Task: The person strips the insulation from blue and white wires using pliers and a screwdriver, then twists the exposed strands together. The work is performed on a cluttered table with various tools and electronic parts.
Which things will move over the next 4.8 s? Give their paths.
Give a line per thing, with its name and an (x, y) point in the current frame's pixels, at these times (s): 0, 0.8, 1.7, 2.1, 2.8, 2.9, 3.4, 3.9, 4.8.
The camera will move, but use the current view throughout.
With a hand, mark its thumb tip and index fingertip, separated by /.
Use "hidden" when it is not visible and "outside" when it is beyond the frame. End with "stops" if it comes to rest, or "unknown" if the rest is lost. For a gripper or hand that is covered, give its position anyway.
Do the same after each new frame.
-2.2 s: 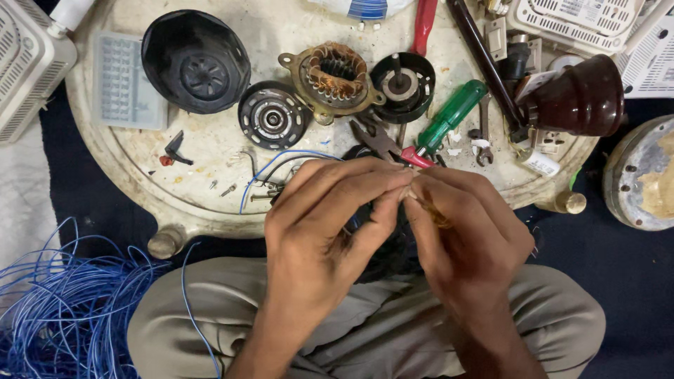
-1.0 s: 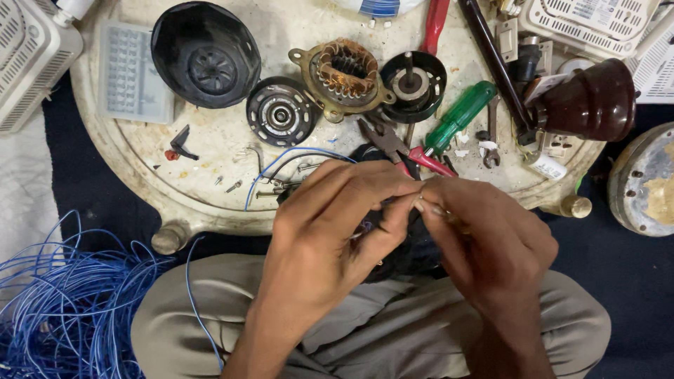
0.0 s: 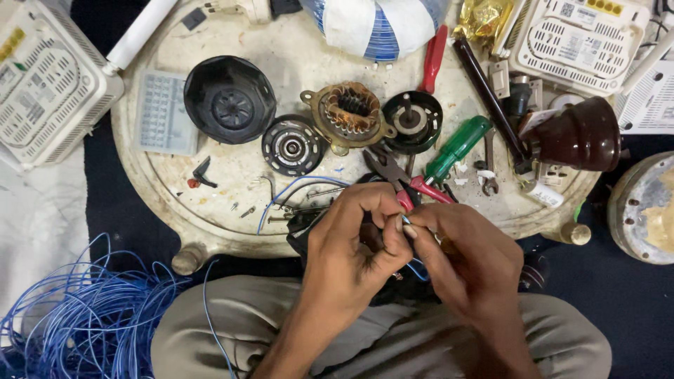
short blue and white wires with white connector: (405, 220) (405, 219) (417, 204) (424, 198) (416, 196) (414, 197) (416, 202) (398, 214) (452, 202)
small amber-handled screwdriver: (442, 242) (433, 241) (463, 225) (466, 237) (468, 226) (468, 228) (465, 237) (452, 234) (517, 229)
left hand: (407, 225)/(388, 206) (401, 231)/(394, 205) (404, 215)/(408, 192) (414, 212)/(416, 196) (410, 206)/(409, 199) (405, 208)/(407, 203) (411, 201)/(416, 198) (395, 203)/(401, 203) (439, 218)/(440, 209)
right hand: (416, 230)/(420, 214) (418, 229)/(424, 213) (424, 218)/(429, 200) (429, 212)/(443, 201) (425, 215)/(431, 197) (428, 217)/(431, 201) (434, 219)/(437, 200) (420, 227)/(418, 209) (464, 224)/(469, 201)

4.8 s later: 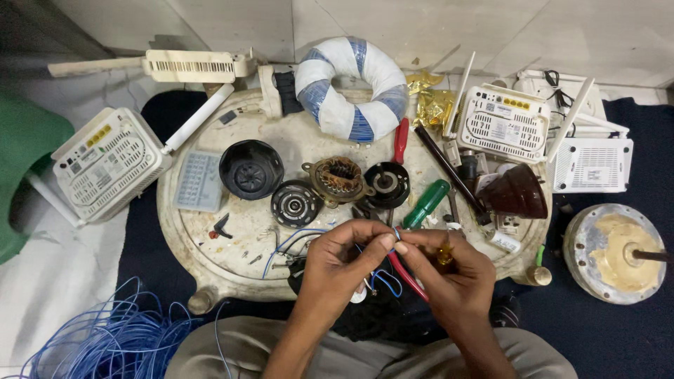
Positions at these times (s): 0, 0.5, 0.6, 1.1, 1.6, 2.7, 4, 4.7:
short blue and white wires with white connector: (396, 235) (389, 234) (388, 234) (392, 236) (390, 234) (358, 255) (349, 244) (351, 248)
small amber-handled screwdriver: (444, 253) (435, 258) (433, 257) (436, 255) (432, 252) (434, 254) (410, 279) (399, 270)
left hand: (385, 243)/(389, 241) (384, 240)/(386, 240) (383, 239)/(386, 238) (385, 241)/(388, 243) (388, 246)/(384, 241) (383, 240)/(383, 225) (371, 233)/(373, 215) (374, 238)/(370, 226)
right hand: (407, 252)/(409, 236) (402, 253)/(400, 237) (399, 253)/(399, 237) (406, 252)/(406, 237) (401, 250)/(401, 237) (398, 248)/(404, 234) (404, 256)/(376, 248) (401, 257)/(372, 250)

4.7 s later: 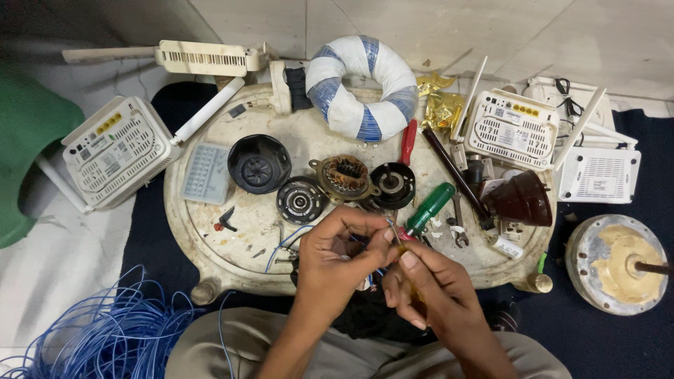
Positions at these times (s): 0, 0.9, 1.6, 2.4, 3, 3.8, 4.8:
short blue and white wires with white connector: (364, 246) (368, 267) (364, 273) (380, 257) (360, 261) (361, 265) (368, 265)
small amber-handled screwdriver: (411, 272) (400, 261) (405, 246) (427, 276) (410, 264) (429, 278) (446, 253)
left hand: (387, 237)/(384, 226) (394, 244)/(381, 236) (376, 234)/(373, 220) (378, 245)/(366, 234) (385, 247)/(378, 225) (383, 246)/(375, 228) (394, 252)/(395, 234)
right hand: (413, 258)/(383, 251) (406, 266)/(383, 257) (405, 249)/(391, 233) (398, 268)/(399, 236) (399, 274)/(398, 234) (399, 267)/(403, 233) (420, 248)/(415, 230)

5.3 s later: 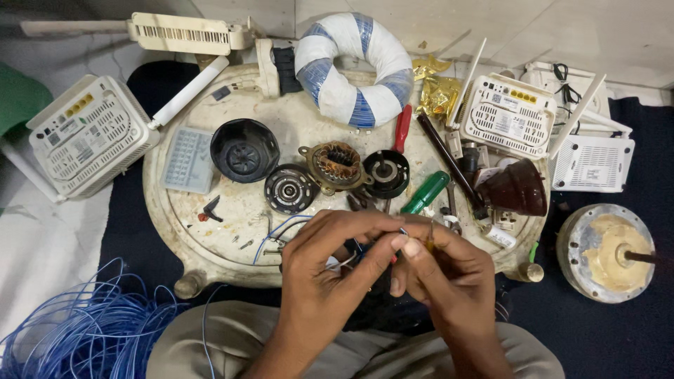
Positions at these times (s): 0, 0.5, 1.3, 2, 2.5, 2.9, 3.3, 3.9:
short blue and white wires with white connector: (357, 251) (359, 254) (366, 245) (359, 252) (399, 231) (396, 228) (387, 224) (382, 234)
small amber-handled screwdriver: (431, 246) (432, 250) (440, 257) (443, 253) (442, 253) (439, 259) (426, 258) (427, 249)
left hand: (392, 242)/(390, 221) (390, 241)/(386, 220) (391, 241)/(385, 223) (390, 237)/(389, 217) (387, 240)/(389, 219) (386, 254)/(387, 230) (382, 245)/(377, 224) (376, 239)/(378, 232)
right hand: (412, 248)/(400, 227) (410, 234)/(421, 220) (411, 240)/(420, 224) (412, 244)/(415, 227) (413, 241)/(417, 227) (404, 239)/(414, 225) (396, 237)/(406, 222) (394, 240)/(397, 222)

